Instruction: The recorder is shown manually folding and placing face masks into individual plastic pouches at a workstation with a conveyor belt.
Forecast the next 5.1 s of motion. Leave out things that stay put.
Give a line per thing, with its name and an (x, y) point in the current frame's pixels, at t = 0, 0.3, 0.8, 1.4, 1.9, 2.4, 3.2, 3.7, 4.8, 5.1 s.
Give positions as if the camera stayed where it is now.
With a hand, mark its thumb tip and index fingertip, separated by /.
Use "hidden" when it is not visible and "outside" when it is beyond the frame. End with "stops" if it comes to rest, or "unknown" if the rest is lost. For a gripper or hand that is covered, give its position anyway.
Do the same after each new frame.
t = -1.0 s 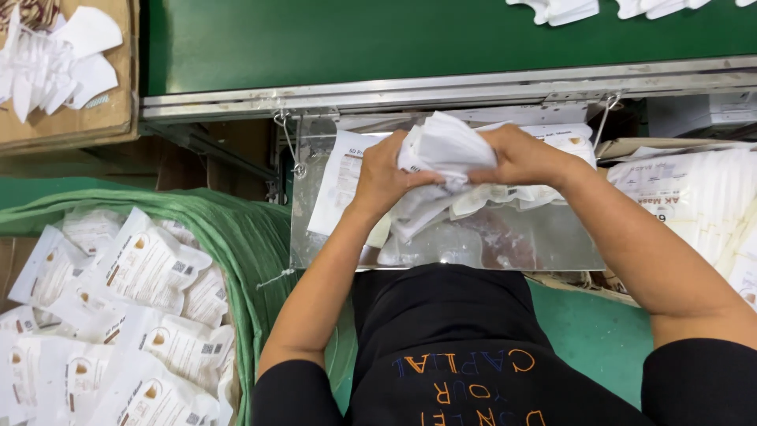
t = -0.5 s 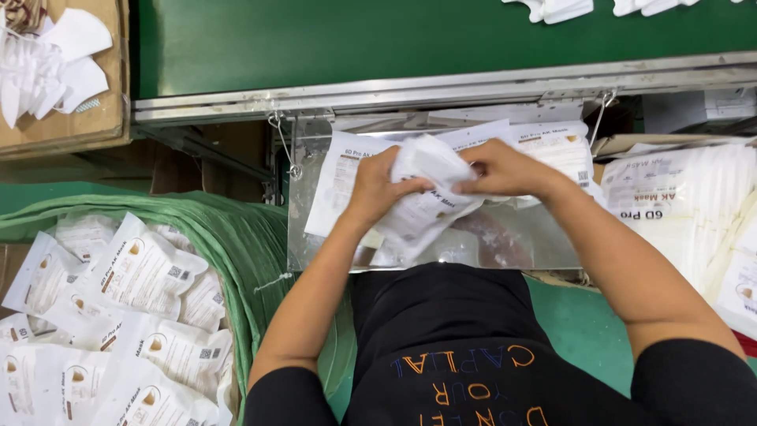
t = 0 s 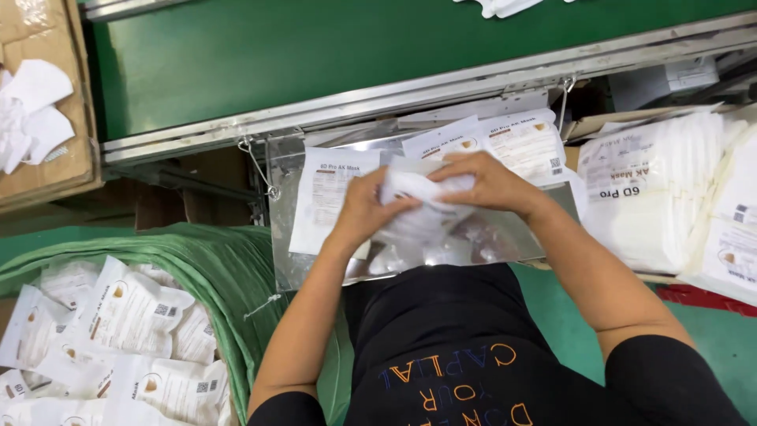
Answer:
printed plastic mask pouch: (416, 207) (417, 226) (416, 229) (431, 225) (441, 171) (484, 182) stops
stack of white face masks: hidden (390, 13) (390, 13) (390, 13) (390, 13) (390, 13) (386, 41) (415, 50) (427, 49) outside
left hand: (424, 210)/(414, 187) (410, 211)/(404, 205) (417, 205)/(413, 202) (439, 197)/(434, 192) (409, 141)/(404, 139) (356, 19)/(343, 24) (372, 50)/(367, 46) (401, 53)/(391, 46) (428, 78)/(420, 24) (377, 33)/outside
right hand: (443, 212)/(429, 197) (440, 221)/(434, 211) (427, 220)/(435, 209) (442, 212)/(447, 204) (560, 119)/(564, 128) (472, 33)/outside (418, 72)/(429, 31) (598, 9)/outside (436, 72)/(439, 20) outside

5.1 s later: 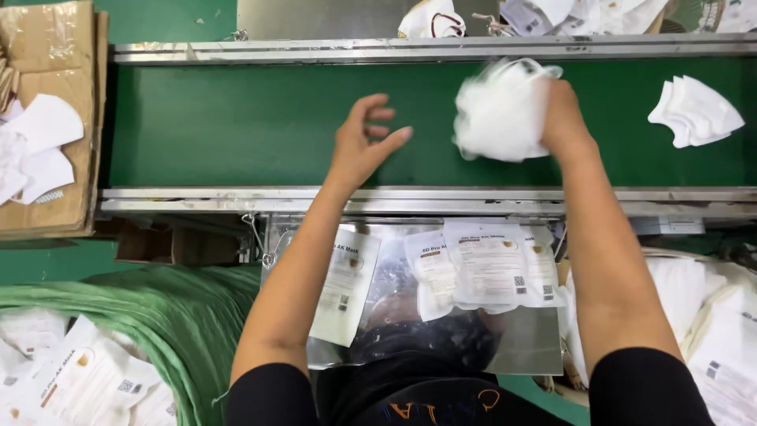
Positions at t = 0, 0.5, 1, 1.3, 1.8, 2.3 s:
stack of white face masks: (505, 112) (442, 160) (440, 129) (407, 133) (382, 183) (331, 242)
left hand: (407, 136)/(386, 99) (440, 186)/(436, 105) (434, 172)/(440, 106) (402, 162)/(395, 101) (389, 195)/(373, 149) (337, 224)/(334, 199)
right hand: (526, 99)/(518, 91) (439, 153)/(455, 133) (431, 157)/(454, 101) (397, 151)/(419, 112) (421, 172)/(418, 152) (465, 203)/(465, 209)

